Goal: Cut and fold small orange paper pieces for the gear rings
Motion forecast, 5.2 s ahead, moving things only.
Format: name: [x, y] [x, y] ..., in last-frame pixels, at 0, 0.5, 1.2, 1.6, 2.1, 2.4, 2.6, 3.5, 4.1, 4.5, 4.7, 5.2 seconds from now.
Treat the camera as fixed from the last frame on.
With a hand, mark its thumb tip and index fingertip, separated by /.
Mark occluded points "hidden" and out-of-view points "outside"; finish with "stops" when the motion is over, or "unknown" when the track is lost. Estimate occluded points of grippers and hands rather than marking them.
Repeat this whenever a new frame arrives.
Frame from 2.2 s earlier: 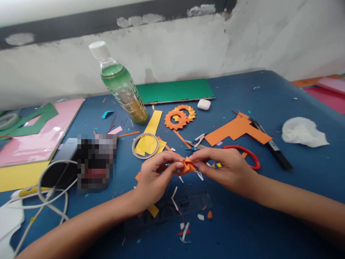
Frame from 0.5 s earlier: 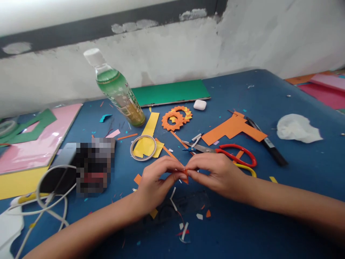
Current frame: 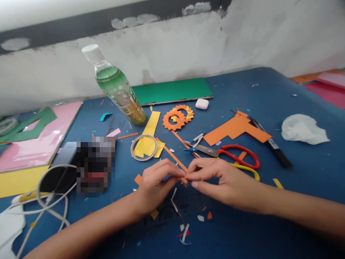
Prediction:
small folded orange paper piece: [184, 178] [181, 171] [182, 165] [178, 161] [185, 172] [185, 172] [184, 171] [180, 164] [182, 179] [183, 184] [184, 187] [182, 190]
left hand: [181, 174]/[184, 177] [181, 164]/[177, 164] [172, 155]/[177, 155] [182, 168]/[179, 156] [180, 161]/[177, 151] [178, 159]/[178, 158] [176, 162]/[174, 153] [177, 180]/[169, 159] [172, 206]/[165, 190] [170, 214]/[168, 209] [172, 217]/[169, 214] [166, 214]/[166, 218]
right hand: [191, 183]/[182, 189] [191, 173]/[184, 172] [193, 165]/[186, 164] [189, 163]/[183, 153] [192, 162]/[187, 157] [191, 171]/[186, 167] [185, 184]/[184, 184] [182, 180]/[185, 166] [186, 209]/[187, 186] [188, 212]/[192, 193] [190, 210]/[191, 199] [192, 224]/[194, 208]

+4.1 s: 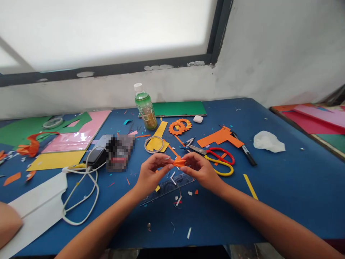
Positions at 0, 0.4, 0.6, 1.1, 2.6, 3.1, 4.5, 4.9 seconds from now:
orange paper gear ring: [177, 128] [177, 128] [177, 128] [177, 128] [174, 127] [179, 124] [169, 144] [171, 146]
orange and yellow paper gear ring: [184, 124] [184, 124] [184, 124] [184, 124] [182, 123] [184, 124] [184, 142] [183, 144]
left hand: [172, 166]/[169, 159] [171, 170]/[170, 166] [171, 172]/[170, 168] [168, 171]/[169, 168] [176, 121]/[174, 117] [185, 118]/[183, 115] [168, 148]/[160, 138] [170, 150]/[163, 140]
right hand: [180, 169]/[182, 161] [180, 168]/[184, 162] [181, 168]/[183, 163] [182, 173]/[183, 163] [198, 143]/[195, 138] [201, 139]/[198, 134] [192, 154]/[193, 156] [189, 155]/[190, 155]

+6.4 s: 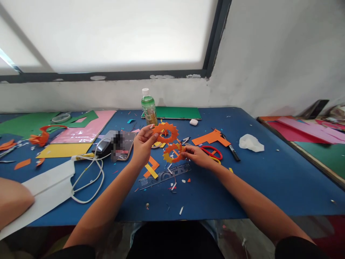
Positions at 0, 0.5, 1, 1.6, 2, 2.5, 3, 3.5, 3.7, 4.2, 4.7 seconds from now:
orange paper gear ring: [167, 133] [168, 133] [168, 135] [169, 141] [169, 136] [175, 142] [174, 142] [172, 150] [170, 147] [168, 143] [161, 159]
orange and yellow paper gear ring: [174, 153] [173, 150] [181, 141] [181, 141] [184, 136] [179, 143] [178, 143] [190, 130] [188, 133] [184, 142] [185, 137]
left hand: [159, 134]/[154, 126] [160, 135]/[155, 127] [164, 138]/[159, 130] [171, 147]/[170, 137] [165, 139]/[162, 132] [169, 141]/[170, 136] [172, 145]/[169, 136] [170, 143]/[167, 141] [168, 141]/[165, 138] [165, 138]/[162, 133] [168, 146]/[166, 141]
right hand: [181, 153]/[181, 156] [180, 154]/[179, 154] [186, 145]/[185, 145] [188, 143]/[187, 142] [190, 139]/[187, 138] [186, 143]/[185, 144] [185, 144]/[184, 145] [197, 133]/[196, 135] [195, 134]/[195, 135] [189, 139]/[189, 139] [192, 137]/[192, 137]

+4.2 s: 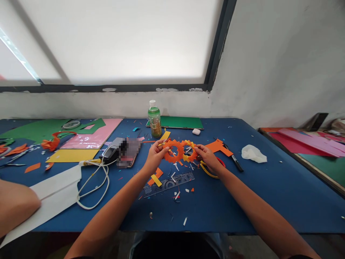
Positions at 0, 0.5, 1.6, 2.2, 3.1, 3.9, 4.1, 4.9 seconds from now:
orange paper gear ring: [174, 151] [166, 166] [168, 171] [168, 171] [167, 168] [184, 168] [184, 168] [184, 164]
orange and yellow paper gear ring: [188, 150] [190, 146] [185, 166] [184, 162] [192, 166] [195, 168] stops
left hand: [170, 146]/[167, 141] [173, 153]/[170, 149] [181, 155]/[175, 147] [177, 151]/[171, 147] [165, 162]/[170, 155] [179, 156]/[179, 149] [181, 156]/[179, 151] [179, 153]/[175, 149]
right hand: [194, 148]/[193, 148] [196, 145]/[195, 146] [188, 157]/[189, 160] [189, 153]/[190, 156] [192, 153]/[193, 157] [188, 157]/[187, 159] stops

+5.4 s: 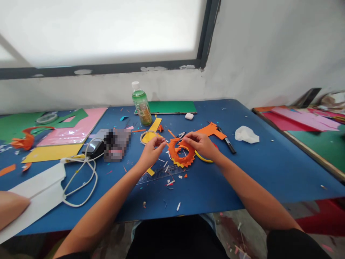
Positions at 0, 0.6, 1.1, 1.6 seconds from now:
orange paper gear ring: [181, 151] [194, 158] [192, 154] [191, 149]
left hand: [167, 143]/[166, 141] [174, 152]/[177, 143] [178, 150]/[180, 142] [177, 145]/[175, 139]
right hand: [184, 139]/[183, 141] [186, 146]/[187, 145] [185, 142]/[186, 141] [187, 136]/[189, 136]

